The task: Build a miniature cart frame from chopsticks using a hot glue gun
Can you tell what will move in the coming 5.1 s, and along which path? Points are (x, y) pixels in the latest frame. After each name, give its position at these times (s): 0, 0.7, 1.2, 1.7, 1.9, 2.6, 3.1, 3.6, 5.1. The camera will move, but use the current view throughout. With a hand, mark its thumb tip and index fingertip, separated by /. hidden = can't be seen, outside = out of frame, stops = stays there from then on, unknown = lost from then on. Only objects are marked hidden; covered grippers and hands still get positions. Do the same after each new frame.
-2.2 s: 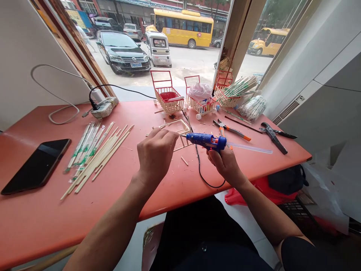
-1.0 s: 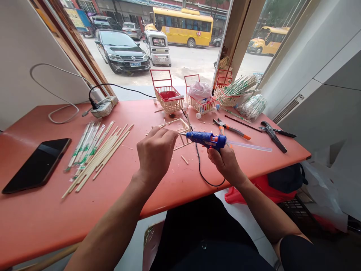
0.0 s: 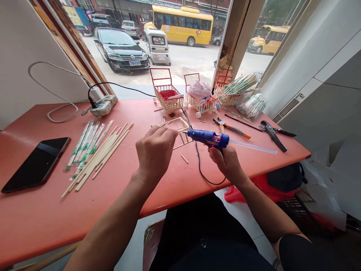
blue hot glue gun: (210, 139) (208, 140) (207, 140) (219, 133) (224, 124) (203, 131) (224, 130) (232, 130) (233, 131)
short chopstick piece: (181, 132) (181, 133) (181, 133) (180, 132) (178, 139) hidden hidden hidden (177, 132)
left hand: (173, 131)/(175, 139) (173, 131)/(175, 139) (174, 131)/(175, 138) (174, 131)/(174, 139) (172, 138)/(174, 143) (166, 156)/(172, 157) (163, 153)/(168, 152) (165, 151)/(169, 151) (171, 124)/(176, 125)
right hand: (209, 146)/(210, 154) (207, 147)/(210, 155) (206, 147)/(210, 155) (222, 138)/(214, 148) (232, 126)/(221, 140) (209, 127)/(208, 144) (224, 135)/(227, 130) (234, 133)/(238, 129) (180, 133)/(185, 132)

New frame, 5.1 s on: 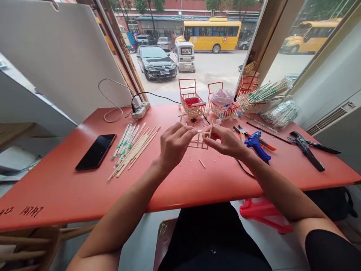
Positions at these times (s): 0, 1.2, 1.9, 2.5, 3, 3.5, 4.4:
left hand: (193, 131)/(197, 133) (197, 143)/(197, 144) (197, 144)/(197, 150) (197, 144)/(197, 150) (196, 145)/(197, 152) (197, 146)/(194, 156) (183, 133)/(183, 135)
right hand: (200, 140)/(205, 139) (200, 144)/(204, 144) (199, 146)/(204, 145) (198, 147)/(204, 145) (198, 148)/(204, 146) (200, 145)/(205, 146) (210, 135)/(213, 140)

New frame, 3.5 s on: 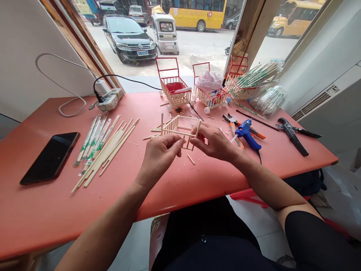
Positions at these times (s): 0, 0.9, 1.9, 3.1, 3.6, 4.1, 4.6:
chopstick cart frame: (180, 130) (187, 127) (186, 122) (187, 124) stops
left hand: (183, 140)/(181, 153) (165, 126)/(166, 128) (183, 135)/(175, 137) (187, 137)/(181, 139) stops
right hand: (187, 140)/(194, 140) (199, 127)/(202, 132) (217, 108)/(211, 113) (194, 122)/(196, 126) stops

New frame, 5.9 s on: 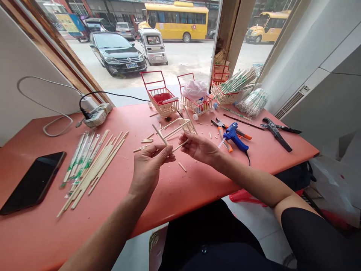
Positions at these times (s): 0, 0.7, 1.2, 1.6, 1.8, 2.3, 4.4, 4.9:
chopstick cart frame: (175, 132) (176, 133) (175, 132) (169, 131) (166, 129) (167, 132) (166, 123) (167, 130)
left hand: (176, 146)/(170, 149) (177, 146)/(171, 150) (175, 145)/(169, 149) (169, 143)/(162, 146) (161, 141)/(155, 142) (156, 128)/(147, 130) unknown
right hand: (179, 131)/(183, 136) (179, 130)/(183, 135) (179, 130)/(181, 134) (183, 128)/(180, 135) (184, 130)/(179, 138) (186, 139)/(188, 131) (186, 139)/(190, 132) (183, 138)/(186, 134)

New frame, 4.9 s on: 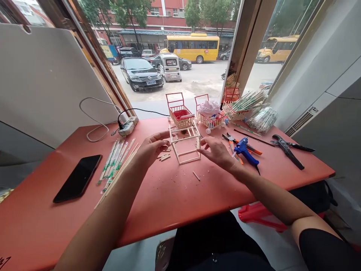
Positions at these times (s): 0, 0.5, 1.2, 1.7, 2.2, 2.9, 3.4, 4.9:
chopstick cart frame: (185, 142) (193, 150) (201, 152) (194, 151) (193, 151) (195, 151) (195, 160) (195, 159)
left hand: (171, 143)/(172, 134) (194, 160)/(190, 157) (200, 163)/(197, 162) (199, 160)/(199, 164) (162, 144)/(162, 140) (184, 142)/(179, 144) (187, 155)/(185, 158) (186, 156)/(184, 158)
right hand: (197, 150)/(200, 147) (200, 143)/(202, 147) (202, 140)/(202, 150) (194, 138)/(197, 146) (197, 137)/(199, 150) (199, 141)/(201, 151) (190, 161)/(196, 162) (189, 161)/(201, 164)

